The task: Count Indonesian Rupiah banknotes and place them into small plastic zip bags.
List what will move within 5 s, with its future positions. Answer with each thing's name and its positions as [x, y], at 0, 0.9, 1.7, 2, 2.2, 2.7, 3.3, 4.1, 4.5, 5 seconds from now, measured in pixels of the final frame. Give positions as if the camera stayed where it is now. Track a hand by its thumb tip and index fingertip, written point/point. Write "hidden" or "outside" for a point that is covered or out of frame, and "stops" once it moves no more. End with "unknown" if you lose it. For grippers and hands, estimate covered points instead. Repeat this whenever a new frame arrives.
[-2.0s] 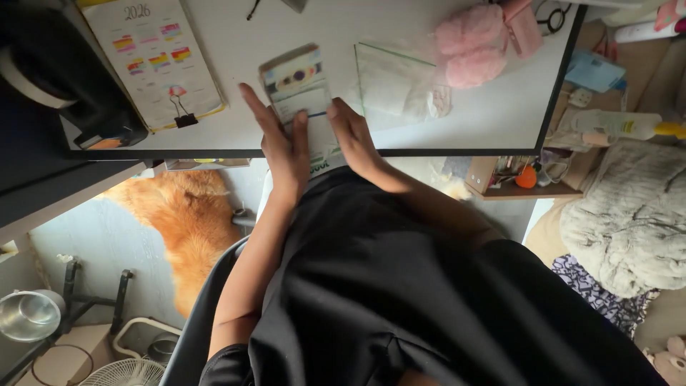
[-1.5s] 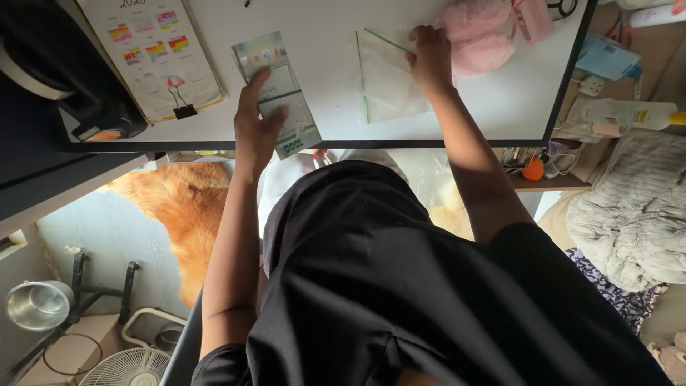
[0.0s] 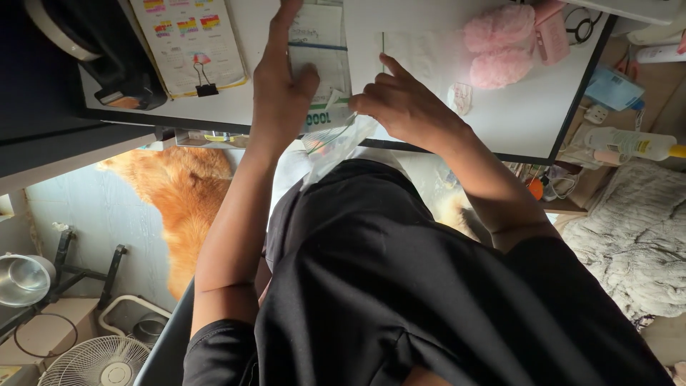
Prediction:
stack of banknotes: [319, 59] [341, 106] [348, 142] [354, 159] [361, 163] [356, 126] [367, 134] [355, 122] [355, 129] [344, 113]
clear zip bag with green seal: [341, 145] [366, 133] [396, 166] [400, 170] [396, 173] [385, 95] [380, 75] [391, 78] [379, 63] [382, 88]
left hand: [306, 74]/[297, 7] [336, 116]/[326, 94] [349, 152]/[357, 121] [352, 171]/[366, 150] [358, 174]/[369, 161] [350, 144]/[348, 118] [327, 149]/[356, 100] [340, 146]/[336, 96] [352, 133]/[345, 106] [338, 129]/[335, 88]
right hand: [374, 110]/[355, 108] [369, 120]/[369, 112] [399, 115]/[384, 102] [418, 121]/[394, 124] [404, 123]/[390, 119] [383, 115]/[415, 95] [400, 94]/[403, 95] [381, 112]/[380, 119] [359, 103]/[363, 106] [339, 122]/[352, 125]

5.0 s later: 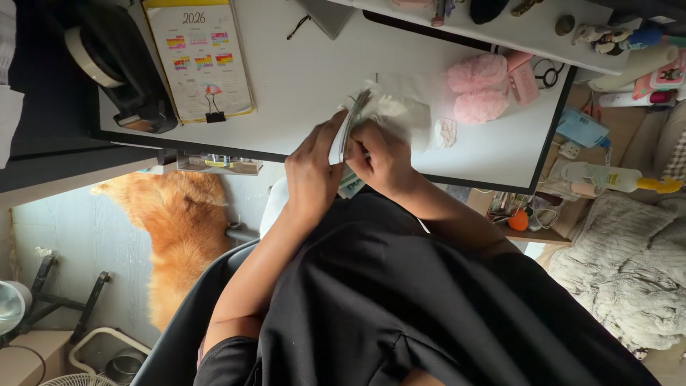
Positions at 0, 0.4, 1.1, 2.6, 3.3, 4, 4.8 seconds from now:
stack of banknotes: [347, 134] [333, 128] [349, 119] [310, 90] [301, 84] [311, 82] [307, 95]
clear zip bag with green seal: [384, 110] [379, 108] [382, 104] [324, 70] [312, 69] [314, 66] [324, 87]
left hand: [341, 149]/[340, 111] [328, 134]/[322, 103] [350, 145]/[346, 130] [325, 119]/[303, 83] [314, 120]/[320, 108] [329, 121]/[306, 90] [308, 114]/[317, 118]
right hand: [343, 141]/[355, 144] [340, 144]/[342, 137] [344, 142]/[358, 146] [321, 144]/[319, 117] [325, 148]/[326, 138] [328, 142]/[332, 129] [325, 156]/[300, 123]

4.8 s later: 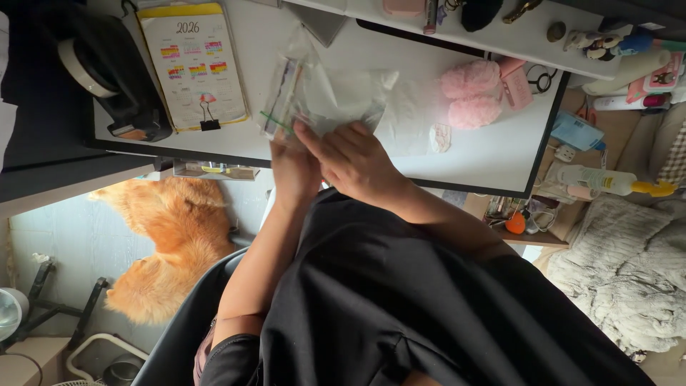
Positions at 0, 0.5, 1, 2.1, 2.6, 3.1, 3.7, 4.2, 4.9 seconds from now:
stack of banknotes: [305, 99] [333, 105] [310, 108] [306, 104] [307, 112] [312, 113] [356, 147] [352, 150] [305, 99]
clear zip bag with green seal: [322, 91] [335, 99] [326, 101] [306, 112] [307, 117] [310, 117] [349, 147] [345, 150] [300, 107]
left hand: [306, 117]/[315, 121] [337, 142]/[331, 137] [309, 128]/[313, 128] [255, 111]/[255, 84] [248, 110]/[260, 80] [251, 113]/[274, 85] [348, 135]/[352, 126] [324, 121]/[316, 151] [289, 111]/[288, 103]
right hand: [323, 159]/[298, 127] [320, 171]/[297, 138] [317, 160]/[295, 137] [347, 143]/[341, 122] [341, 150]/[334, 148] [342, 151]/[335, 144] [368, 124]/[364, 114] [355, 123]/[357, 119] [330, 168]/[325, 165]

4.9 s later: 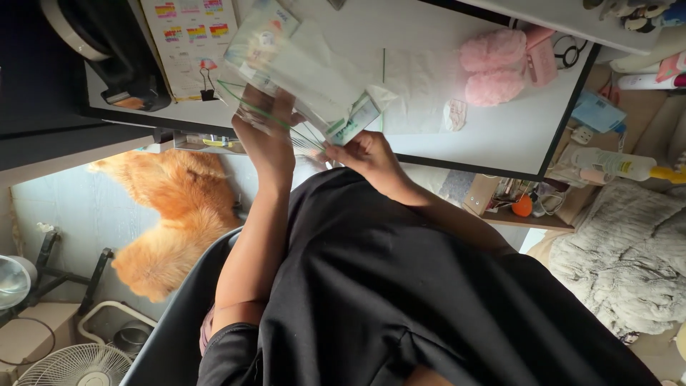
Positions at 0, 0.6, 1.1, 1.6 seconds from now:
stack of banknotes: [305, 75] [316, 78] [336, 75] [330, 96]
clear zip bag with green seal: [300, 84] [313, 88] [327, 86] [324, 99]
left hand: [289, 88]/[288, 79] [339, 117]/[338, 131] [320, 105]/[330, 113] [269, 89]/[267, 69]
right hand: [331, 151]/[326, 147] [343, 146]/[344, 157] [338, 155]/[343, 159] [350, 118]/[347, 109]

